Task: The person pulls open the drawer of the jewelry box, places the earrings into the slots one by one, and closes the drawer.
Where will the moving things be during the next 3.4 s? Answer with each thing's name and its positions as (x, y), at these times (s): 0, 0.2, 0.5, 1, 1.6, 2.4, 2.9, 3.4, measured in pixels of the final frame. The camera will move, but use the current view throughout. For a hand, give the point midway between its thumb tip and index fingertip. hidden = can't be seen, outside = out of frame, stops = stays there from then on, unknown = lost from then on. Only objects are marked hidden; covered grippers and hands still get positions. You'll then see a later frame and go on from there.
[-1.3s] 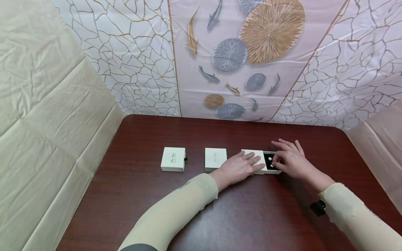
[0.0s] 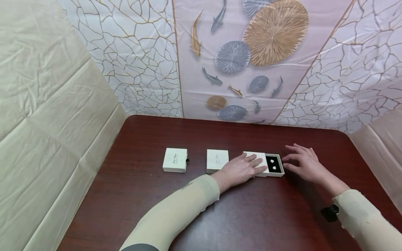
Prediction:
right hand: (286, 163) (285, 164) (285, 165) (285, 165) (281, 165) (273, 165) stops

